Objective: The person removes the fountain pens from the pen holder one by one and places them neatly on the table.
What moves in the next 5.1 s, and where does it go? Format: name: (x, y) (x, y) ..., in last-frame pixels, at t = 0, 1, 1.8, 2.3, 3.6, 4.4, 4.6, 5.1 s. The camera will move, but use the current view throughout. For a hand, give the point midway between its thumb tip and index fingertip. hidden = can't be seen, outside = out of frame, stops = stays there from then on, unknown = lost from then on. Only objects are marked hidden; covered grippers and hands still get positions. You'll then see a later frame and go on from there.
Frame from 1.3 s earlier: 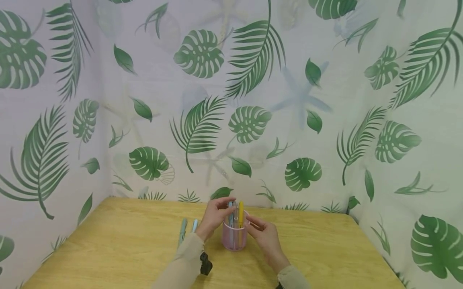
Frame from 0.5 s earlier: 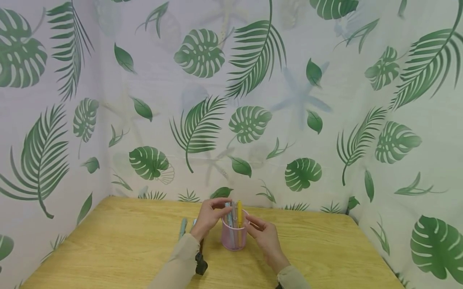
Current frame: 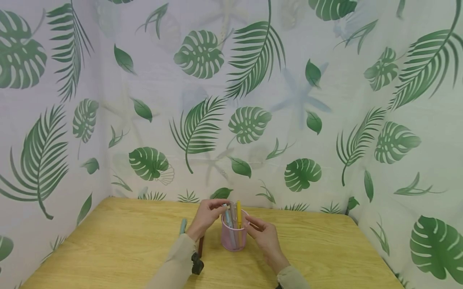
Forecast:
light blue fountain pen: (230, 222) (228, 222) (223, 213) (217, 207) (197, 215) (185, 219) (184, 219) (180, 220)
left hand: (235, 199) (235, 202) (227, 189) (218, 183) (208, 190) (201, 193) (199, 195) (196, 197)

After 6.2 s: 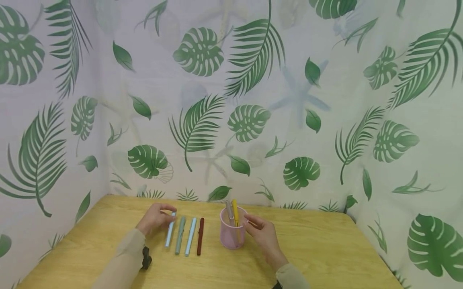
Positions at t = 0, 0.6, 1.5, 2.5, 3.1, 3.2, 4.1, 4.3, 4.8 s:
left hand: (188, 209) (188, 212) (187, 214) (200, 204) (210, 201) (212, 200) (224, 198) (226, 199) (233, 197)

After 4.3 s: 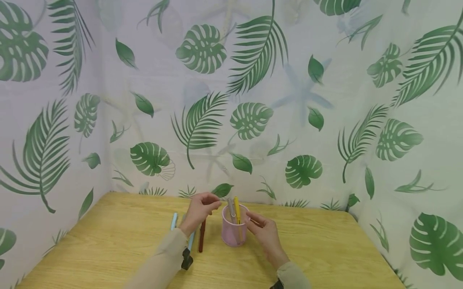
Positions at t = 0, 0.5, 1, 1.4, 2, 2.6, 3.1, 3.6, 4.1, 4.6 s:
pinkish-gray fountain pen: (233, 217) (233, 217) (233, 217) (233, 217) (232, 217) (229, 213) (227, 209) (222, 203) (218, 205) (210, 206)
left hand: (228, 197) (235, 195) (237, 194) (238, 196) (237, 196) (233, 190) (229, 184) (222, 180) (217, 180) (214, 182)

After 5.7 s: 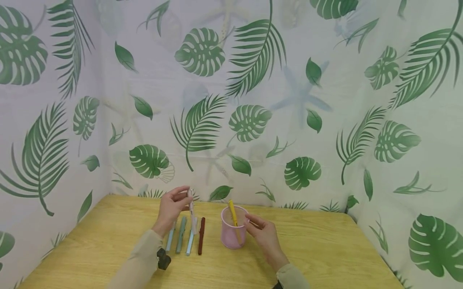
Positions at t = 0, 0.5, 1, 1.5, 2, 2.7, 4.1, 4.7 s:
pinkish-gray fountain pen: (192, 213) (186, 216) (178, 219) (172, 224) (164, 231) stops
left hand: (202, 188) (198, 192) (193, 195) (188, 202) (181, 209) (180, 214) (188, 205) (201, 202)

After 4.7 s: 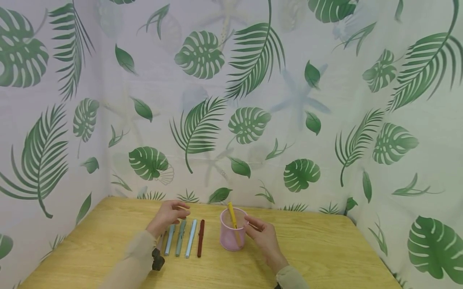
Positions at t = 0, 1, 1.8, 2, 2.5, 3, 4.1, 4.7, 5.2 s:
yellow fountain pen: (234, 222) (234, 222) (234, 222) (234, 222) (234, 222) (234, 222) (232, 222) (225, 212) (220, 204)
left hand: (200, 203) (220, 199) (232, 199) (234, 199) (237, 198) (238, 199) (237, 200) (229, 190) (221, 181)

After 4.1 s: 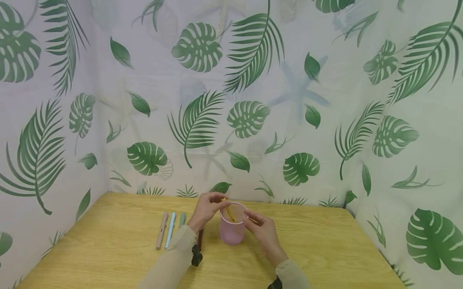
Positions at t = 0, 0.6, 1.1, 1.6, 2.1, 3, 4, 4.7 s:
yellow fountain pen: (231, 217) (225, 207) (219, 199) (210, 198) (201, 206) (178, 215) (169, 215) (166, 215)
left hand: (236, 195) (228, 185) (221, 176) (214, 174) (211, 178) (195, 189) (184, 192) (181, 191)

